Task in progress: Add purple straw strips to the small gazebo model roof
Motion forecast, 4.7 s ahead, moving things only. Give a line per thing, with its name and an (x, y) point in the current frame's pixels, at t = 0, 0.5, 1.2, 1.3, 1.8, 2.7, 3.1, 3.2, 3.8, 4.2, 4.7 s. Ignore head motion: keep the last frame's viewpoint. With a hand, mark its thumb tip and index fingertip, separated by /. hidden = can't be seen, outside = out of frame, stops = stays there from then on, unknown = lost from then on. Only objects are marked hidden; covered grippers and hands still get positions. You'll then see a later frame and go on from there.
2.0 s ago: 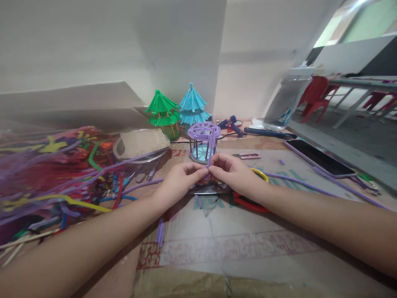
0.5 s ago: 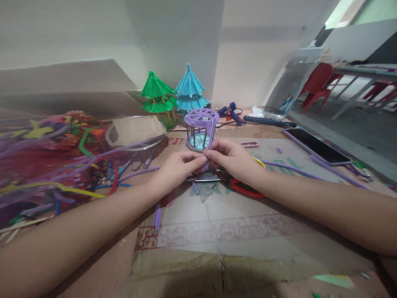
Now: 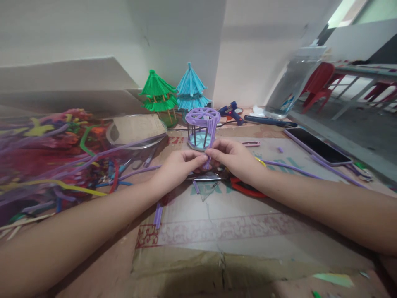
bunch of purple pipe cleaner strips: (210, 142) (211, 143) (200, 140) (200, 140) (201, 144) (204, 142) (202, 142) (202, 141) stops
left hand: (210, 157)/(208, 165) (210, 159)/(210, 165) (204, 151)/(204, 156) stops
right hand: (204, 152)/(211, 156) (204, 153)/(212, 154) (201, 157)/(206, 167) (201, 160)/(204, 170) (200, 170)/(205, 172) (203, 166)/(210, 170) (202, 167)/(207, 173) (201, 164)/(206, 176) (204, 160)/(207, 174) (204, 162)/(207, 174) (204, 157)/(208, 174)

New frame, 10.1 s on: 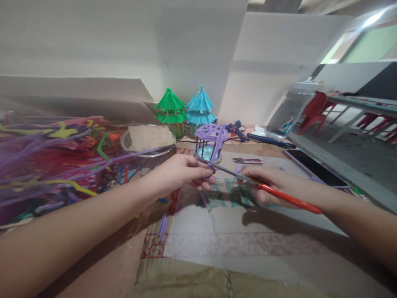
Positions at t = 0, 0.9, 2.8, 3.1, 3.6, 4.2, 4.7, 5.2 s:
bunch of purple pipe cleaner strips: (216, 151) (215, 153) (213, 165) (212, 165) (211, 169) (217, 176) (211, 167) (213, 165)
large scissors with red and yellow handles: (251, 180) (253, 183) (232, 192) stops
left hand: (215, 173)/(213, 178) (216, 174)/(215, 180) (209, 163)/(208, 164) (206, 163)/(205, 164) (207, 165)/(208, 167) (216, 179)/(217, 183) (214, 170)/(212, 174) (215, 173)/(215, 175)
right hand: (251, 199)/(244, 189) (250, 198)/(242, 188) (229, 168)/(221, 167) (222, 166)/(219, 166) (233, 162)/(229, 163) (227, 170)/(223, 169) (214, 177)/(213, 182) (214, 178)/(214, 187)

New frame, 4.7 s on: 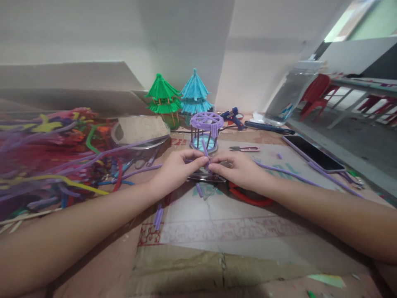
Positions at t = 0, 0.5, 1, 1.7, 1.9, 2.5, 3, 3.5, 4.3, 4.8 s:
right hand: (209, 166)/(209, 171) (209, 167)/(210, 176) (209, 166)/(211, 177) (209, 166)/(211, 176) (208, 167)/(211, 176) (208, 167)/(211, 176) (208, 169)/(210, 177) (208, 171)/(207, 177) (208, 173)/(216, 167) (208, 171)/(217, 171)

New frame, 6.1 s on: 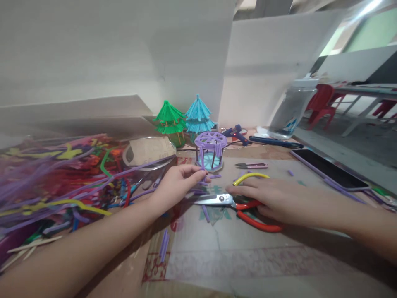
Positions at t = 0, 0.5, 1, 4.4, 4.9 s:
bunch of purple pipe cleaner strips: (203, 164) (207, 170) (210, 171) (210, 177) (210, 177)
large scissors with red and yellow handles: hidden (255, 172) (258, 179) hidden (231, 214)
left hand: (208, 171)/(208, 178) (211, 178)/(211, 186) (211, 180)/(212, 188) (207, 173)/(208, 177) (202, 173)/(208, 171)

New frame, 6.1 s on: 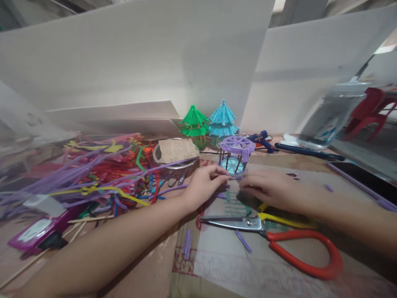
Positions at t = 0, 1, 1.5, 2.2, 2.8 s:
bunch of purple pipe cleaner strips: (232, 176) (242, 186) (241, 186) (241, 189) (243, 189)
left hand: (230, 177)/(229, 178) (243, 191)/(240, 190) (246, 192)/(244, 196) (245, 190)/(240, 196) (246, 193)/(243, 201)
right hand: (246, 189)/(243, 192) (241, 185)/(243, 186) (241, 186)/(243, 186) (240, 202)/(248, 199) (241, 203)/(250, 200)

